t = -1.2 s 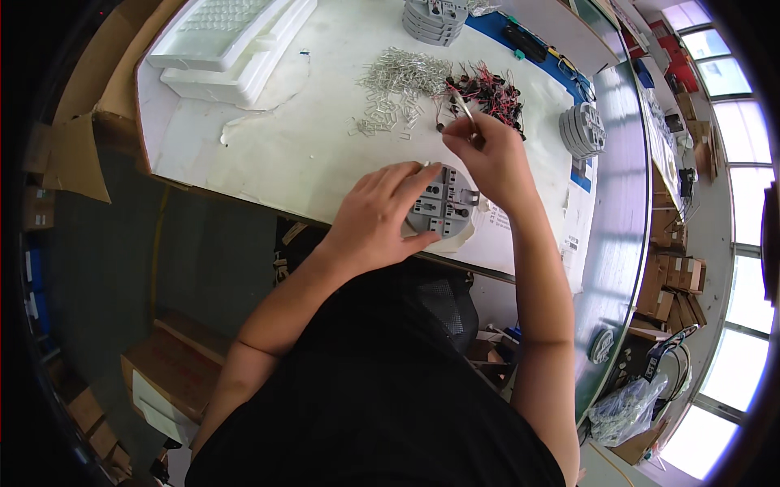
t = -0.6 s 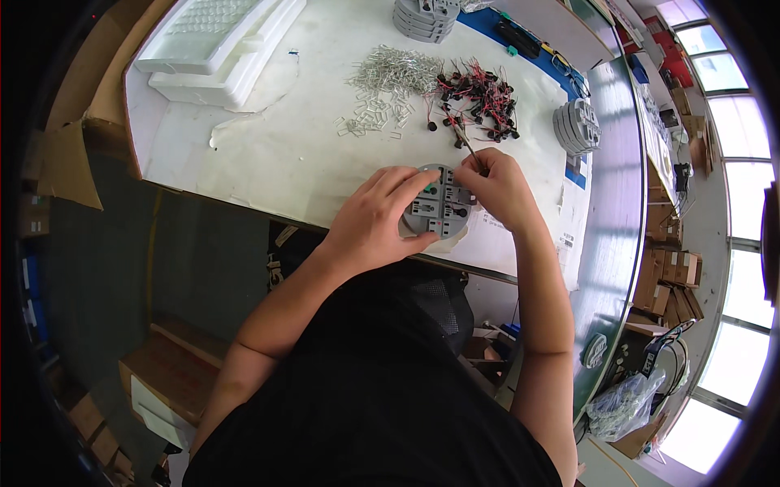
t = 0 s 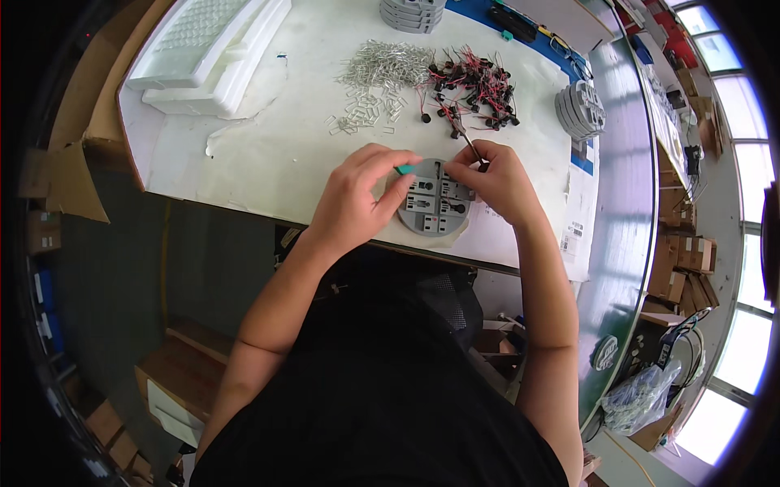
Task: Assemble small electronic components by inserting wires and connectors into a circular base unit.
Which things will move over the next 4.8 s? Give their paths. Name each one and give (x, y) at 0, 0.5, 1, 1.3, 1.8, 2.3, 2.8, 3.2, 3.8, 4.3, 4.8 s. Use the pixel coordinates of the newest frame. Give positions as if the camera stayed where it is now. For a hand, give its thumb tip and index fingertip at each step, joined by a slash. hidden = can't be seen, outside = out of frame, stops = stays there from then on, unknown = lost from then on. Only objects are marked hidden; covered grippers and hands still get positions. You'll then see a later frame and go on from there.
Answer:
gray circular base unit: (434, 198) (431, 208) (432, 208) (435, 211) (438, 225) (444, 170) (452, 181) (465, 190) (453, 192) stops
small green connector: (406, 169) (417, 162) (425, 161) (434, 178) hidden hidden hidden hidden hidden hidden hidden
thin metal hand tool: (473, 149) (460, 155) (468, 156) (472, 144) (493, 139) (517, 167) (448, 193) (474, 196) (445, 201) (444, 201) (438, 197)
left hand: (413, 189)/(416, 151) (415, 175)/(420, 152) (421, 173)/(431, 151) (432, 189)/(437, 170) (458, 204)/(436, 166) (436, 224)/(435, 187) (426, 227)/(421, 141) (451, 222)/(447, 141) (444, 238)/(444, 151) stops
right hand: (450, 169)/(456, 172) (442, 181)/(448, 183) (451, 175)/(454, 181) (462, 158)/(460, 175) (488, 153)/(477, 174) (520, 171)/(500, 189) (461, 192)/(479, 204) (483, 197)/(500, 216) (459, 205)/(475, 219) (454, 203)/(473, 219) (449, 202)/(470, 215)

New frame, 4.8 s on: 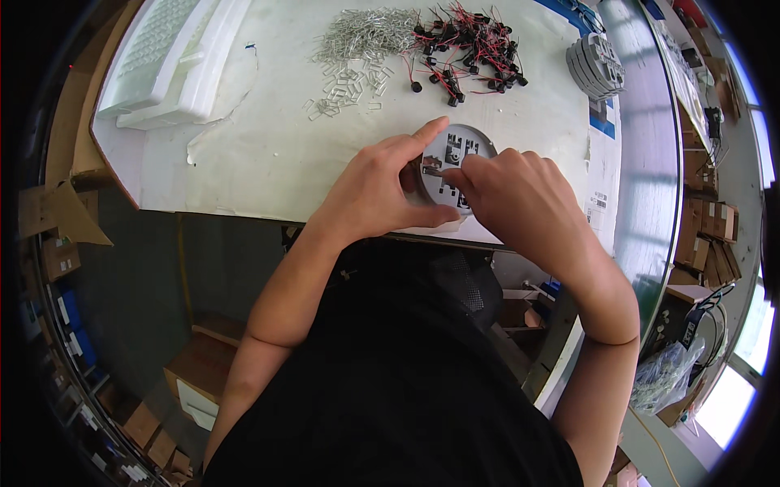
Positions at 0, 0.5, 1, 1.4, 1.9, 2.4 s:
gray circular base unit: (457, 167) (457, 165) (461, 165) (458, 156) (628, 133) (660, 190)
left hand: (451, 219)/(443, 120) (455, 222)/(446, 121) (452, 218)/(449, 120) (434, 200)/(441, 124) (401, 169)/(412, 148) (377, 163)/(377, 149)
right hand: (453, 179)/(479, 191) (461, 179)/(477, 188) (465, 180)/(486, 192) (463, 192)/(479, 185) (651, 161)/(658, 152) (613, 103)/(643, 95)

